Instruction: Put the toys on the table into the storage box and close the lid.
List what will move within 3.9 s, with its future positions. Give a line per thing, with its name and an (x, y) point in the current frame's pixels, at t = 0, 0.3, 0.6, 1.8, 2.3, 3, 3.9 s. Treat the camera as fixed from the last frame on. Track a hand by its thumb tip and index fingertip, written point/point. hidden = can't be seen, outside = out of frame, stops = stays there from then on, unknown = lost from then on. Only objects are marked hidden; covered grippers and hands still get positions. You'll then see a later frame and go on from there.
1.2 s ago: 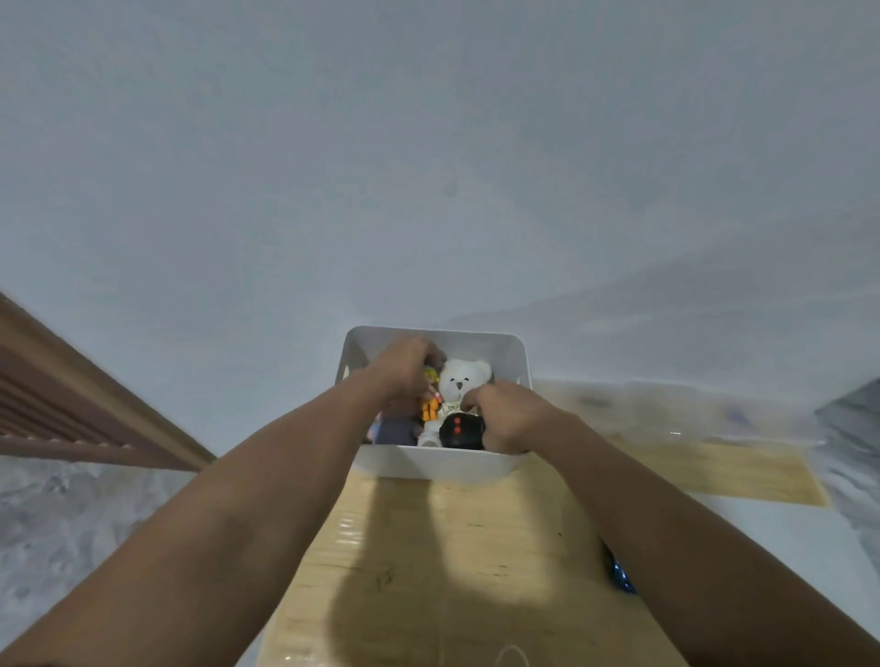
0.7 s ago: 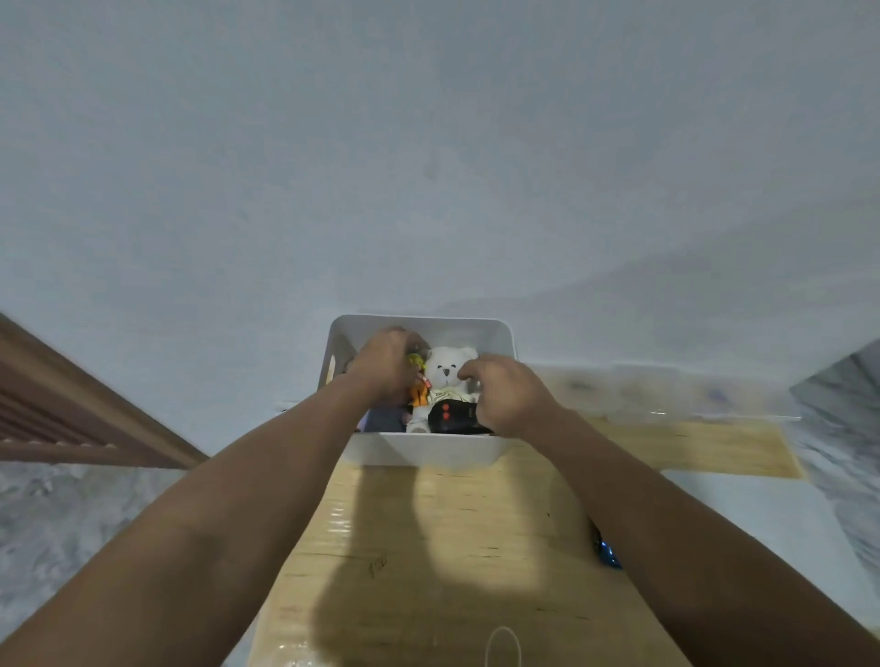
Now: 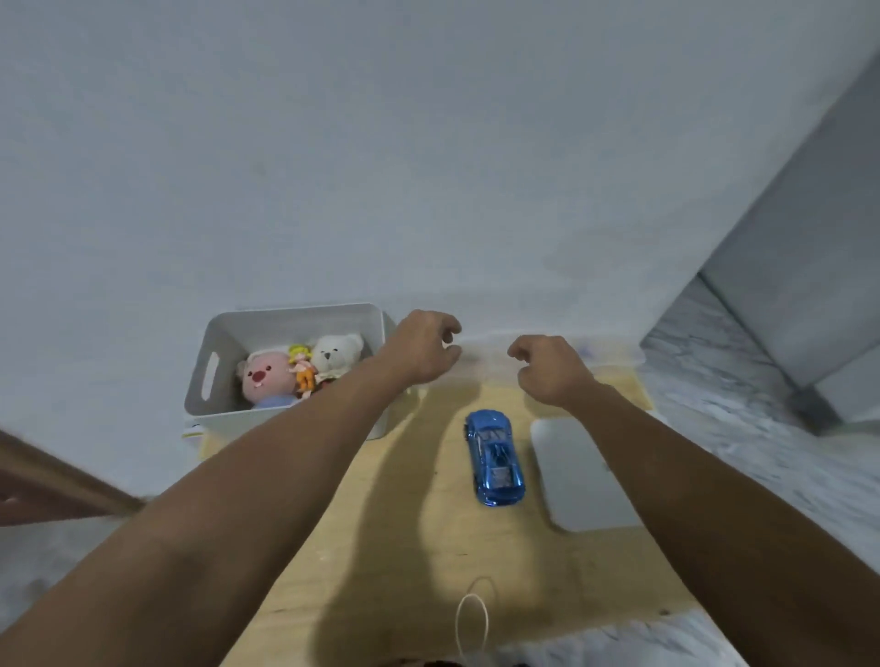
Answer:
white plastic box lid: (584, 474) (584, 474) (625, 471) (596, 394) (441, 357) (284, 352) (283, 355)
left hand: (457, 345)/(455, 330) (553, 424)/(531, 412) (586, 479)/(557, 466) (532, 407)/(513, 402) (377, 371)/(350, 374) (209, 362)/(181, 357) (184, 367)/(176, 362)
right hand: (534, 372)/(513, 353) (628, 417)/(609, 399) (680, 465)/(671, 443) (653, 412)/(669, 408) (509, 368)/(532, 362) (385, 361)/(384, 360) (386, 359)/(385, 360)

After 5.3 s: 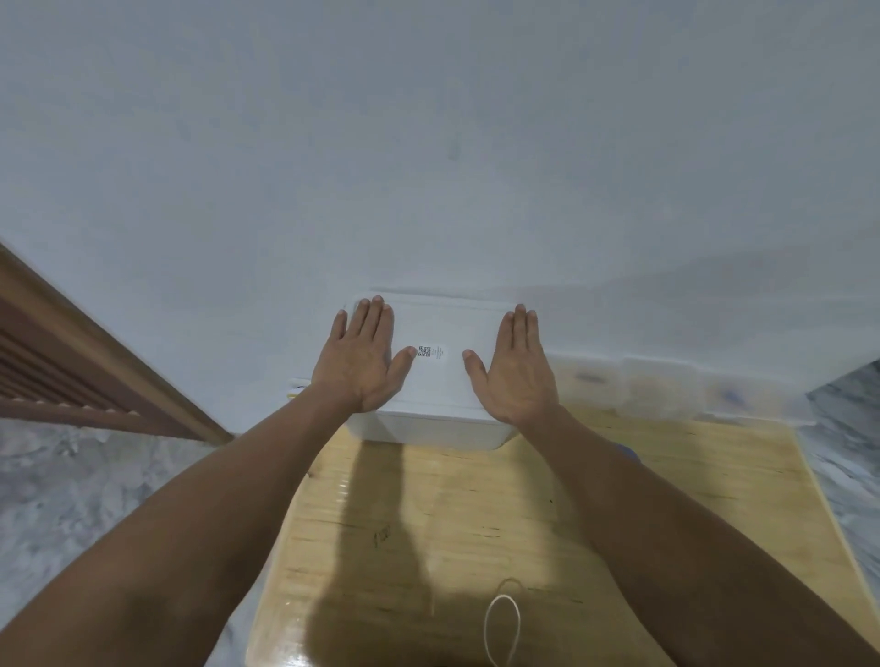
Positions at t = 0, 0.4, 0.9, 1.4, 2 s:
blue toy car: (627, 454) (627, 454) (627, 454) (637, 513) (624, 532)
left hand: (408, 345)/(384, 306) (407, 342)/(385, 302) (441, 366)/(418, 347) (552, 550)/(546, 502) (545, 577)/(522, 509)
right hand: (472, 349)/(514, 316) (471, 348)/(513, 315) (529, 373)/(543, 348) (614, 519)/(625, 484) (588, 539)/(601, 491)

